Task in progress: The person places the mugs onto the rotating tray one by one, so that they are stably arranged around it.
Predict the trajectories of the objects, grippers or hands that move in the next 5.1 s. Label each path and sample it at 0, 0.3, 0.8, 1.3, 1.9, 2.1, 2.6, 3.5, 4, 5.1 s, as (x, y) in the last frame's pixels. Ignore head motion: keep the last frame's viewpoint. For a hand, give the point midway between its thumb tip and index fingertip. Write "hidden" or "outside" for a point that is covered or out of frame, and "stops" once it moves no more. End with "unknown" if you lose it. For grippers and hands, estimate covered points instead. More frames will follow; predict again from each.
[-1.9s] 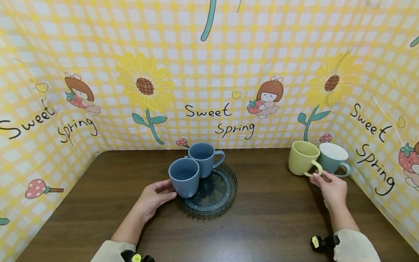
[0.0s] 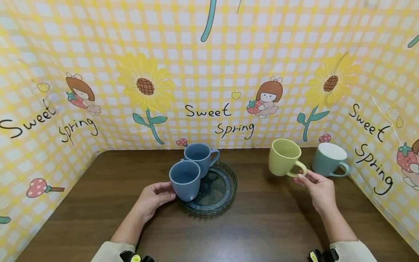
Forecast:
yellow-green mug: (283, 158) (280, 158) (274, 158) (269, 159) (264, 158) (261, 159) (256, 159) (240, 157) (231, 157) (221, 163)
right hand: (291, 172) (288, 172) (283, 171) (279, 172) (275, 171) (272, 172) (266, 171) (251, 169) (242, 166) (230, 171)

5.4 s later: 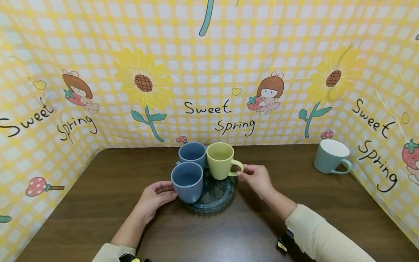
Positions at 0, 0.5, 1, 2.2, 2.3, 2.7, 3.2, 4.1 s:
yellow-green mug: (220, 161) (220, 159) (218, 158) (211, 156) stops
blue mug: (187, 182) (188, 183) (190, 184) (193, 186) stops
right hand: (230, 170) (229, 171) (228, 167) (235, 165) (237, 165) (241, 164) (247, 164) (259, 166)

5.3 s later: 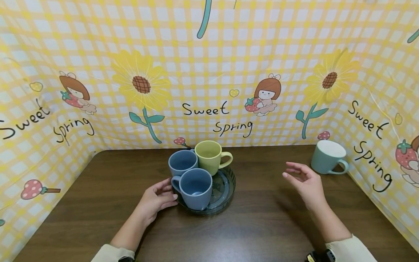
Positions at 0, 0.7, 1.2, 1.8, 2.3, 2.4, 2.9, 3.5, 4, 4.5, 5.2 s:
right hand: (278, 168) (288, 165) (299, 168) (308, 171) (318, 172) (320, 173) (329, 170) (335, 169) (335, 165) (328, 165) (332, 166)

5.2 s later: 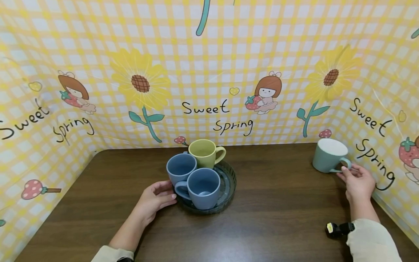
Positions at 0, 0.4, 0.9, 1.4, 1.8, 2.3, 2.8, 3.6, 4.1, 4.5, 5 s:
teal mug with white inside: (329, 156) (329, 157) (325, 157) (320, 155) (315, 155) (309, 155) (303, 154) (293, 154) (288, 155) (283, 156) (273, 158)
right hand: (334, 165) (334, 166) (331, 165) (326, 164) (323, 164) (317, 164) (312, 162) (303, 162) (298, 163) (294, 163) (285, 164)

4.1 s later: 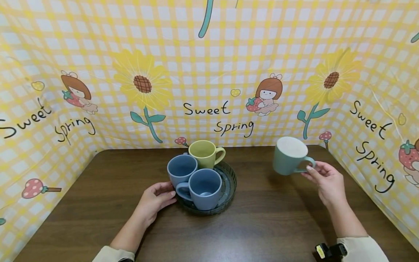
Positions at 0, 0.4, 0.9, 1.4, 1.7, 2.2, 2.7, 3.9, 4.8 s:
teal mug with white inside: (289, 156) (284, 157) (274, 159) (264, 158) (260, 157) (251, 158) (243, 159) (225, 156) (221, 160)
blue mug: (206, 189) (207, 189) (208, 189) (211, 188) (212, 188) (212, 188) (213, 188) stops
blue mug: (182, 170) (182, 172) (182, 173) (182, 175) (182, 177) (183, 178) (184, 180) stops
right hand: (299, 164) (294, 165) (285, 165) (275, 164) (271, 164) (264, 164) (254, 164) (235, 166) (229, 174)

